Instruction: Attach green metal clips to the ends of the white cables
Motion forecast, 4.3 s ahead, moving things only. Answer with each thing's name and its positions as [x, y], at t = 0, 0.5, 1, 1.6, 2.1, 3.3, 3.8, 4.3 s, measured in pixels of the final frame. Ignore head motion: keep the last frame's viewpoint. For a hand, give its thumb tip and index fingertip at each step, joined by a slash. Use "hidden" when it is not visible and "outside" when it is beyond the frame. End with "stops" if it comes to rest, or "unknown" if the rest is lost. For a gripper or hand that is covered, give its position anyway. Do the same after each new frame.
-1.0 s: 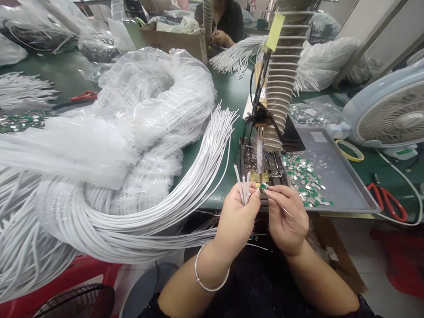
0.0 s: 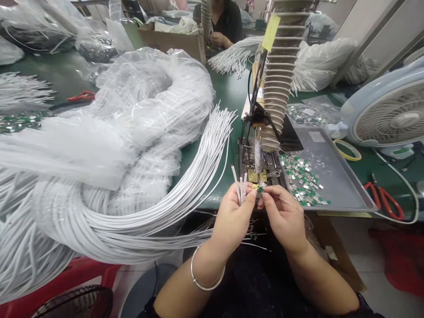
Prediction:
left hand: [259, 190]/[255, 192] [259, 187]/[254, 191] [259, 186]/[255, 188] [262, 186]/[255, 189] [258, 191]/[254, 195] [261, 195]/[258, 200] [259, 190]/[257, 196] [258, 188]/[255, 194]
right hand: [265, 194]/[261, 193] [265, 192]/[260, 189] [265, 192]/[261, 189] [264, 193]/[261, 189] [266, 197]/[261, 193] [276, 199]/[268, 197] [272, 196]/[264, 192] [271, 194]/[263, 191]

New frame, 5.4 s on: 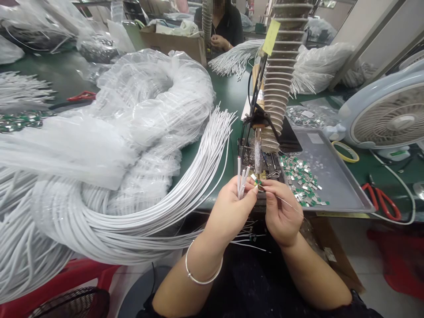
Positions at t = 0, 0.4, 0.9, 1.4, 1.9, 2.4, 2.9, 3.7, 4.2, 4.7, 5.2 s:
small bunch of white cables: [242, 181] [241, 185] [242, 191] [243, 193] [242, 187] [242, 187] [242, 188] [232, 215] [231, 197] [222, 184] [224, 184]
thin solder wire: [283, 200] [283, 202] [288, 201] [286, 207] [283, 202] [283, 203] [284, 204] [295, 206] [286, 209] [296, 198] [299, 213]
green clip with metal tip: [256, 181] [256, 185] [258, 190] [261, 192] [260, 186] [261, 186] [261, 187] hidden hidden hidden hidden
thin dark metal scraper tool: hidden hidden hidden hidden hidden hidden hidden [275, 190] [266, 188] [275, 182] [273, 193]
silvery lump of solder scraps: hidden hidden hidden hidden hidden hidden hidden [262, 187] [259, 188] [264, 178] [261, 189]
left hand: [257, 188]/[255, 193] [257, 191]/[255, 196] [255, 195]/[254, 199] [255, 193]/[256, 205] [255, 188]/[255, 198] [255, 187]/[256, 198] [255, 189]/[256, 199] [241, 212]/[249, 215] [237, 200]/[241, 201] [229, 185]/[231, 189] [229, 184]/[233, 188]
right hand: [268, 193]/[261, 190] [268, 196]/[261, 193] [274, 197]/[266, 191] [270, 200]/[265, 198] [268, 196]/[263, 193] [268, 195]/[263, 192] [269, 197]/[262, 194] [284, 195]/[274, 190] [269, 191]/[264, 193] [278, 187]/[274, 186] [278, 199]/[276, 197]

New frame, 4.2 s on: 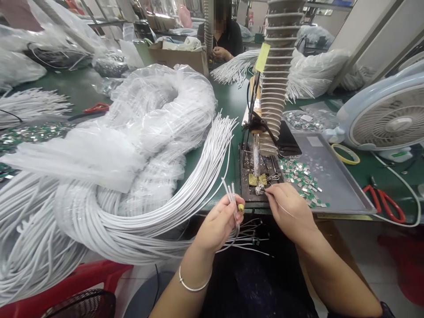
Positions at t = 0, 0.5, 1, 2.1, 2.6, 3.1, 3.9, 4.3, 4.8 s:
small bunch of white cables: [232, 199] [224, 186] [225, 186] [227, 187] [227, 187] [228, 188] [228, 188] [228, 191] [236, 197]
thin solder wire: [286, 210] [294, 199] [297, 213] [291, 213] [295, 224] [286, 216] [284, 208] [318, 192] [315, 190]
thin dark metal scraper tool: [266, 190] [275, 184] [273, 194] [266, 193] [267, 199] [264, 192] [267, 188] [273, 200] [273, 200]
silvery lump of solder scraps: [260, 190] [263, 180] [261, 190] [254, 190] [257, 194] [252, 189] [256, 189] [262, 188] [262, 188]
left hand: [238, 201]/[242, 203] [230, 187]/[233, 191] [230, 186]/[234, 190] [233, 189]/[235, 194] [234, 190]/[236, 194] [234, 190]/[236, 194] [234, 191]/[237, 193] [238, 193]/[235, 195] [248, 202]/[244, 206]
right hand: [269, 193]/[265, 195] [277, 188]/[273, 187] [277, 200]/[274, 197] [271, 199]/[266, 196] [273, 205]/[269, 202] [268, 198]/[264, 196] [274, 196]/[266, 186] [295, 181]/[289, 177] [293, 180]/[287, 176]

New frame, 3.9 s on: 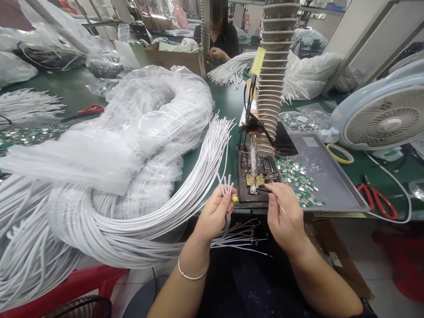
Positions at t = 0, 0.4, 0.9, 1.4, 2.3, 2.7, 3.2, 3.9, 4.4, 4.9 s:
small bunch of white cables: [226, 189] [226, 192] [234, 198] [238, 199] [239, 200] [238, 201] [237, 195] [237, 191] stops
thin solder wire: [282, 208] [314, 191] [312, 190] [312, 189] [284, 209] [284, 210] [285, 210] [280, 210] stops
green clip with metal tip: hidden hidden hidden [290, 178] [256, 197] [256, 198] [255, 193] [257, 190] stops
thin dark metal scraper tool: [265, 188] [271, 199] [271, 199] [271, 199] hidden hidden hidden hidden hidden hidden
left hand: [232, 192]/[235, 193] [236, 194]/[233, 195] [246, 202]/[243, 206] [251, 202]/[249, 205] [255, 200]/[254, 200] [256, 201]/[253, 201] [253, 195]/[251, 196] [252, 192]/[252, 193] stops
right hand: [271, 196]/[264, 186] [292, 181]/[286, 177] [290, 180]/[284, 176] [291, 182]/[288, 181] [262, 201]/[258, 200] [263, 201]/[257, 199] [274, 206]/[269, 196] [266, 201]/[259, 196] stops

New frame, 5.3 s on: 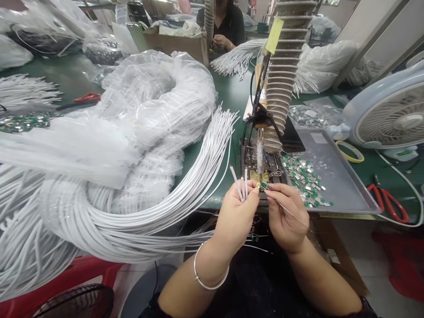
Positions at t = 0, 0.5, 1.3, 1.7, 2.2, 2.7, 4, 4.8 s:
small bunch of white cables: [242, 185] [243, 185] [241, 190] [240, 194] [240, 193] [240, 186] stops
thin solder wire: [286, 209] [286, 209] [289, 212] [289, 220] [296, 206] [286, 205] stops
green clip with metal tip: [263, 185] [263, 185] [262, 190] [261, 197] [259, 191] [259, 185] stops
left hand: [258, 187]/[256, 190] [260, 187]/[257, 189] [258, 192]/[255, 194] [257, 197]/[255, 202] [256, 198]/[253, 202] [257, 191]/[253, 196] stops
right hand: [270, 199]/[264, 193] [271, 197]/[264, 191] [275, 199]/[267, 192] [270, 199]/[263, 197] [280, 200]/[270, 192] [270, 199]/[263, 196] stops

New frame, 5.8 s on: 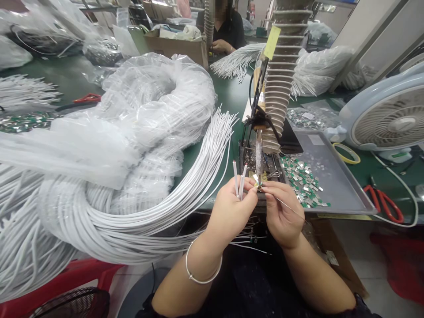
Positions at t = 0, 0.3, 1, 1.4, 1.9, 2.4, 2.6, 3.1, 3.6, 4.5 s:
small bunch of white cables: [239, 184] [240, 186] [232, 208] [231, 202] [229, 199] [235, 200] [236, 199] [241, 201] [241, 203] [241, 193]
thin solder wire: [284, 204] [283, 205] [295, 219] [338, 225] [317, 182] [320, 193] [303, 206] [291, 209] [291, 209] [289, 220]
green clip with metal tip: [258, 185] [258, 185] [252, 204] hidden hidden hidden hidden hidden hidden hidden
green clip with metal tip: hidden hidden hidden hidden hidden [293, 178] [275, 193] [261, 197] [261, 198] [261, 189]
left hand: [256, 189]/[253, 194] [256, 191]/[253, 195] [242, 201]/[249, 208] [244, 199]/[248, 205] [246, 192]/[245, 202] [255, 198]/[247, 206] [254, 196]/[253, 205] [258, 198]/[255, 205] [259, 201]/[253, 209] [256, 193]/[252, 199]
right hand: [268, 194]/[261, 191] [269, 197]/[261, 194] [296, 202]/[280, 200] [310, 203]/[300, 196] [296, 178]/[291, 177] [298, 183]/[291, 180] [283, 198]/[277, 196] [269, 202]/[263, 202] [269, 202]/[262, 203] [273, 208]/[265, 200]

